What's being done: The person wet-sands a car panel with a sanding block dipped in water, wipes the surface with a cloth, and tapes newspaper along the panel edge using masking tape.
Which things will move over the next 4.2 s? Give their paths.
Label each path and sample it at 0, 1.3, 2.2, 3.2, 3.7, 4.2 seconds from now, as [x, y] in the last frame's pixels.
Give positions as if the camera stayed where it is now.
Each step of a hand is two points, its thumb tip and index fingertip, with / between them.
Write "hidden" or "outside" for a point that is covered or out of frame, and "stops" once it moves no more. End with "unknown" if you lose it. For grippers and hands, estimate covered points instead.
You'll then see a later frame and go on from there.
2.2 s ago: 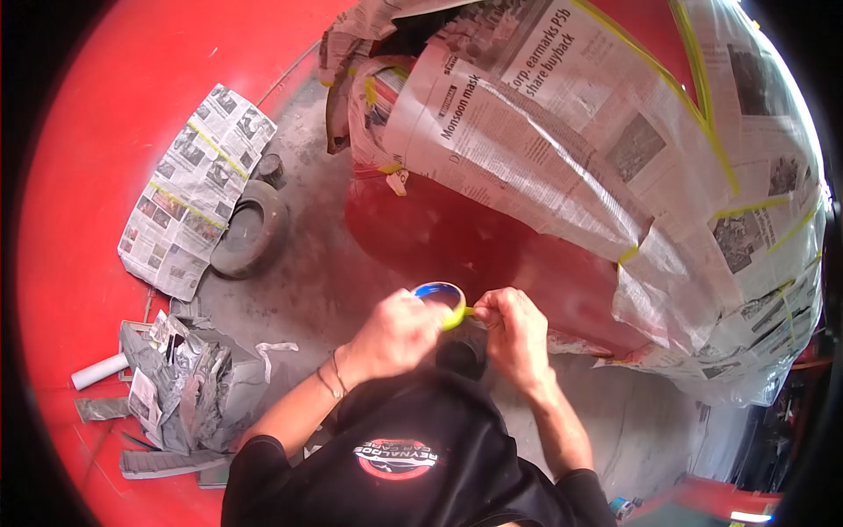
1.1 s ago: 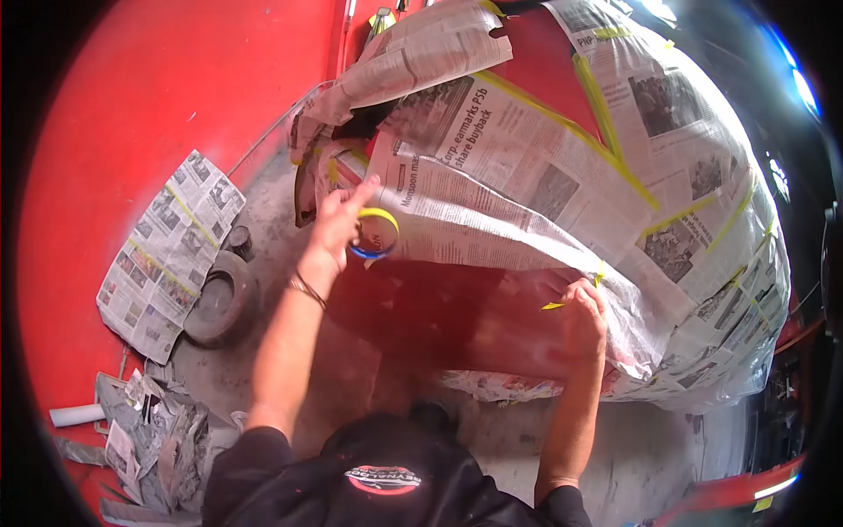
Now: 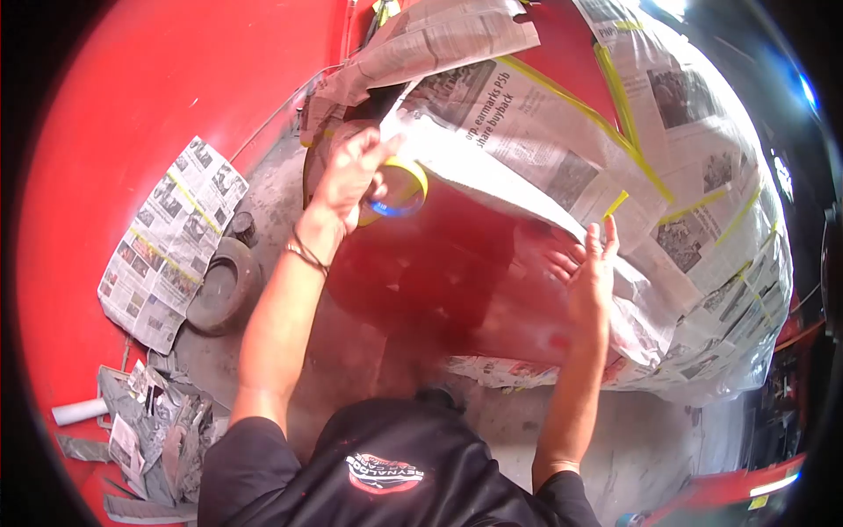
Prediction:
yellow masking tape roll: [398, 187] [372, 178] [369, 180] hidden hidden [370, 143]
long newspaper masking sheet: [514, 184] [502, 190] [492, 176] [506, 161] [520, 149] [531, 170]
short yellow tape strip: [615, 204] [598, 207] [503, 159] [462, 181] [440, 163] hidden
left hand: [401, 138]/[393, 149] [395, 141]/[391, 145] [384, 141]/[371, 140] [412, 156]/[422, 148] [403, 161]/[404, 152] [414, 171]/[455, 166]
right hand: [591, 224]/[608, 217] [552, 233]/[598, 229] [492, 211]/[519, 171] [478, 186]/[490, 185] [456, 166]/[472, 171] [458, 161]/[472, 164]

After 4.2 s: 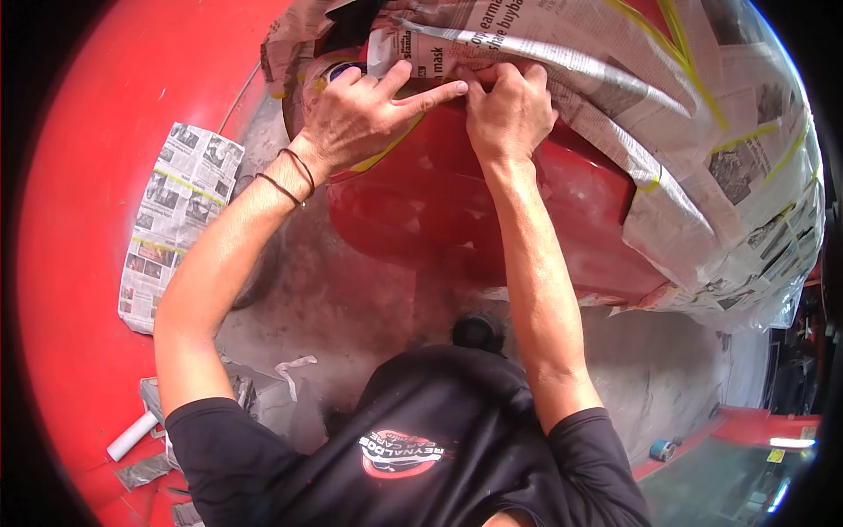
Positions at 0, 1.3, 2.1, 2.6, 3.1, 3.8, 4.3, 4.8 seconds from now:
yellow masking tape roll: [340, 76] [617, 315] [662, 355] [676, 374] [674, 370] [651, 388] [689, 359] [695, 350]
long newspaper masking sheet: [553, 79] [609, 184] stops
left hand: [408, 99]/[462, 84] [608, 342]/[618, 326] [647, 382]/[668, 368] [661, 393]/[677, 383] [654, 392]/[670, 378] [652, 408]/[658, 398] [678, 382]/[691, 363] [684, 378]/[699, 360]
right hand: [465, 77]/[485, 79] [631, 323]/[640, 301] [671, 377]/[678, 365] [671, 388]/[679, 378] [673, 386]/[679, 374] [652, 390]/[657, 387] [694, 366]/[700, 355] [698, 350]/[703, 344]

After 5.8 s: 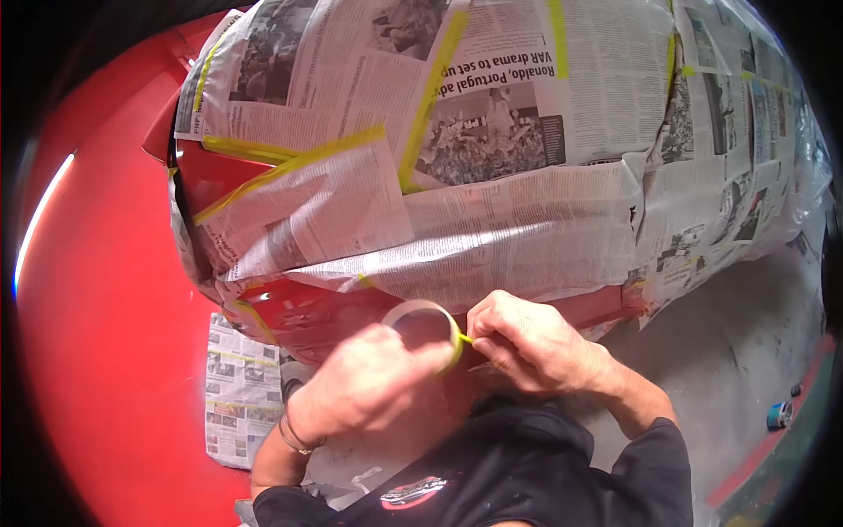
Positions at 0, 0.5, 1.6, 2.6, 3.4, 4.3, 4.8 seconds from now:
yellow masking tape roll: [423, 336] [328, 160] [334, 159] [487, 387] [486, 483] [447, 458] [371, 475]
short yellow tape strip: [465, 339] [418, 242] [413, 184] [406, 182] stops
left hand: [401, 383]/[435, 344] [386, 211]/[388, 163] [370, 209]/[382, 187] [490, 422]/[496, 396] [513, 490]/[497, 475] [462, 471]/[449, 453] [383, 481]/[372, 468]
right hand: [480, 347]/[481, 339] [450, 256]/[459, 243] [438, 179]/[475, 171] [496, 419]/[508, 396] [505, 483]/[500, 471] [457, 457]/[458, 447] [374, 474]/[375, 465]

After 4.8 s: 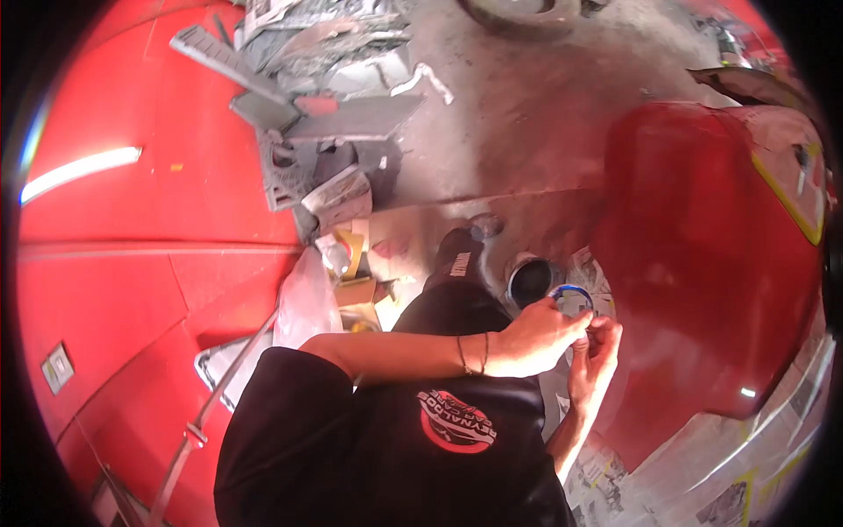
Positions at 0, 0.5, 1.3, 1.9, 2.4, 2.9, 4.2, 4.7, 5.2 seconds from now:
yellow masking tape roll: [570, 304] [672, 356] [615, 472] [589, 502] [563, 504] [612, 482] [721, 469] [718, 464] [715, 458]
long newspaper masking sheet: [738, 448] [738, 448] [738, 448] [738, 448] [738, 448] [738, 448] [707, 478] [713, 482] [720, 476]
longer yellow tape strip: hidden hidden hidden hidden hidden [591, 502] outside outside outside
left hand: [566, 335]/[587, 320] [642, 368]/[674, 371] [600, 470]/[610, 469] [583, 492]/[583, 494] [558, 503]/[557, 500] [616, 482]/[611, 480] [738, 484]/[732, 473] [730, 480]/[733, 491] [723, 464]/[736, 457]
right hand: [580, 328]/[591, 325] [653, 384]/[665, 382] [601, 480]/[606, 477] [569, 510]/[565, 508] [552, 506]/[552, 500] [574, 508]/[574, 506] [664, 523]/outside [668, 515]/outside [684, 511]/outside

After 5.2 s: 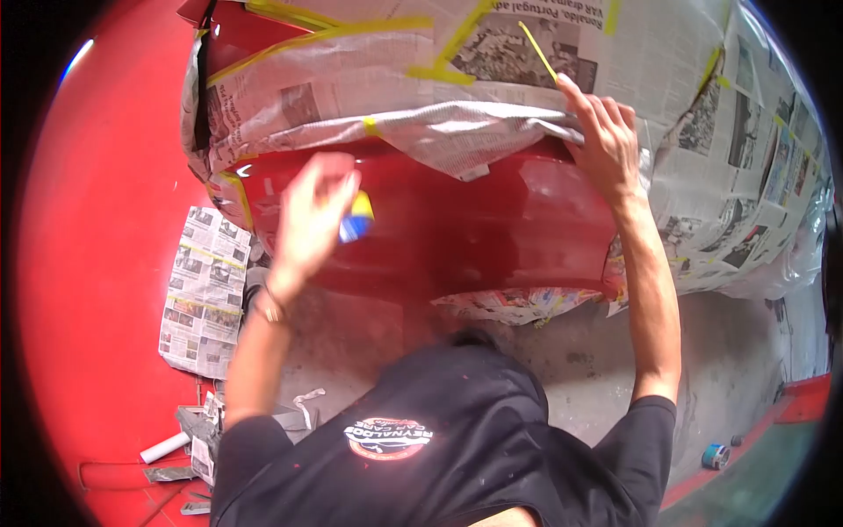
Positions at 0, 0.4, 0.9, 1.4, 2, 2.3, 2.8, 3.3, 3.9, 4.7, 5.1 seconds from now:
yellow masking tape roll: [353, 216] [340, 188] [374, 100] [403, 87] [419, 104] [423, 106] [419, 91] [423, 79] [425, 98] [439, 103] [454, 106]
long newspaper masking sheet: [454, 132] [438, 148] [465, 138] [473, 119] [481, 124] [488, 130] [495, 108] [484, 116] [479, 127] [536, 114] [547, 124]
longer yellow tape strip: [539, 51] [524, 70] [493, 73] [484, 61] [471, 63] [491, 82] [493, 52] [483, 56] [447, 80] [617, 69] [629, 89]
left hand: [362, 190]/[356, 173] [343, 193]/[353, 177] [408, 123]/[410, 116] [425, 121]/[432, 111] [445, 132]/[449, 128] [441, 139]/[448, 133] [454, 127]/[464, 105] [460, 124]/[463, 105] [453, 128]/[460, 122] [487, 133]/[491, 120] [511, 140]/[507, 117]
right hand: [564, 135]/[558, 79] [544, 154]/[531, 93] [526, 163]/[515, 96] [528, 116]/[513, 78] [524, 118]/[502, 81] [522, 152]/[521, 103] [540, 116]/[528, 73] [526, 121]/[510, 79] [494, 135]/[476, 98] [618, 143]/[630, 97] [620, 153]/[641, 114]

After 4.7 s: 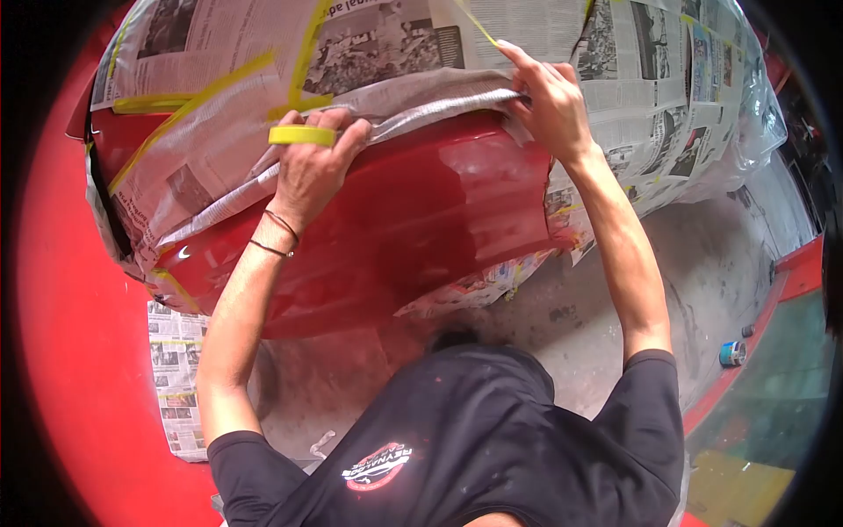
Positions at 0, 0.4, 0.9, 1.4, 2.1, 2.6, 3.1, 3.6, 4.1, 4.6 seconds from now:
yellow masking tape roll: [303, 137] [317, 134] [344, 112] [363, 111] [322, 115] [312, 99] [319, 95] [321, 88] [316, 92] [272, 255]
long newspaper masking sheet: [408, 105] [426, 109] [425, 93] [427, 92] [379, 109] [380, 107] [390, 103] [391, 101] [386, 105] [307, 156]
longer yellow tape strip: [478, 24] [500, 40] [478, 18] [531, 34] [425, 116] [384, 131] [392, 129] [393, 127] [383, 128] hidden
left hand: [363, 146]/[359, 132] [390, 143]/[376, 121] [393, 128]/[399, 120] [388, 131]/[419, 109] [340, 149]/[365, 126] [350, 140]/[354, 126] [378, 127]/[365, 115] [376, 126]/[366, 110] [365, 133]/[352, 113] [305, 263]/[298, 261]
right hand: [507, 101]/[499, 47] [513, 111]/[521, 61] [530, 66]/[515, 34] [538, 108]/[550, 64] [448, 99]/[444, 104] [407, 123]/[413, 122] [406, 121]/[421, 116] [411, 122]/[436, 114] [410, 123]/[438, 105] [360, 135]/[384, 121]

